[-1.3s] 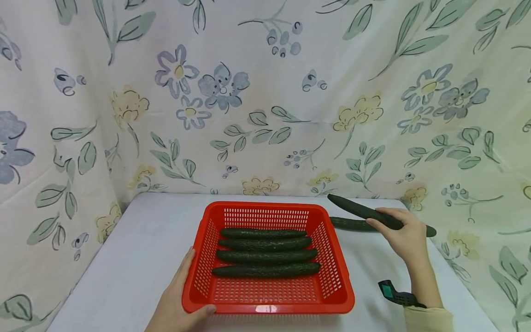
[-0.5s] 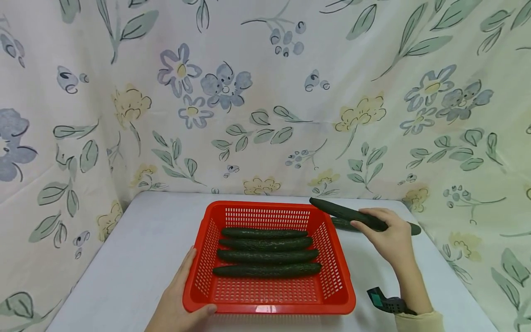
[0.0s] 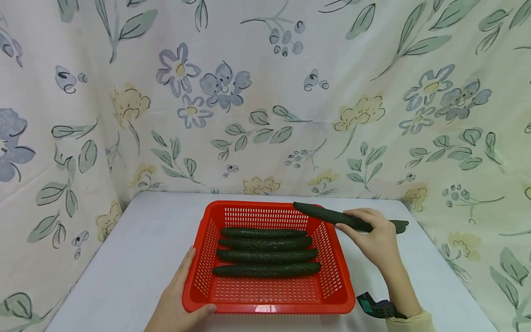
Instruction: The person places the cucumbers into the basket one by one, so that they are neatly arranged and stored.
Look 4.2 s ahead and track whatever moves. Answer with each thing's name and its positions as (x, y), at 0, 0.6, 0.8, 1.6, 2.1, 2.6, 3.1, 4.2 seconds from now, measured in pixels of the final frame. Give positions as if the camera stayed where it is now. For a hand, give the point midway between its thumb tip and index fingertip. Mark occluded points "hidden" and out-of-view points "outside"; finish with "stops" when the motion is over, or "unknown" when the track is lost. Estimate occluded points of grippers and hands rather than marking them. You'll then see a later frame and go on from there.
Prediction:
dark green cucumber: (349, 219) (347, 219) (342, 218) (315, 221) (293, 216) (278, 217) (263, 235) (270, 285)
right hand: (342, 221) (341, 220) (336, 219) (311, 224) (288, 220) (272, 220) (256, 237) (265, 287)

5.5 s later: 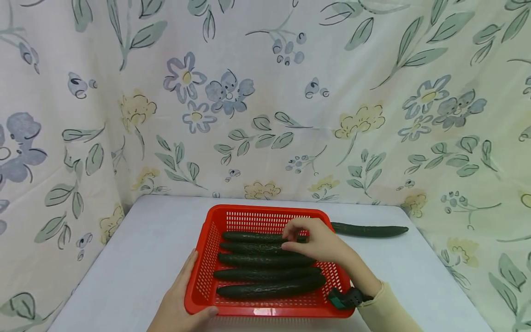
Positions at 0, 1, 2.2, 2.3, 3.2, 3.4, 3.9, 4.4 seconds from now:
right hand: (283, 246) (336, 220) (363, 220) (362, 220) (363, 232) (364, 234) stops

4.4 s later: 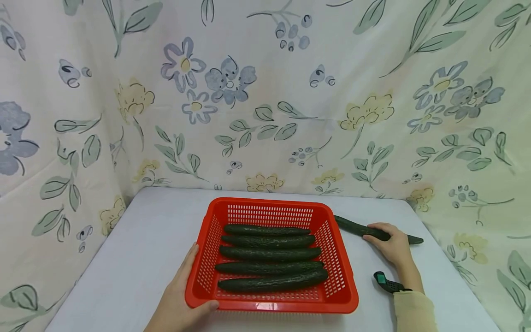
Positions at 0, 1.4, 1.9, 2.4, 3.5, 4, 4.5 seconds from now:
dark green cucumber: (377, 233) (381, 228) (384, 226) (388, 221) (377, 209) (362, 202) (321, 189)
right hand: (368, 232) (372, 226) (375, 223) (377, 218) (366, 207) (352, 203) (312, 189)

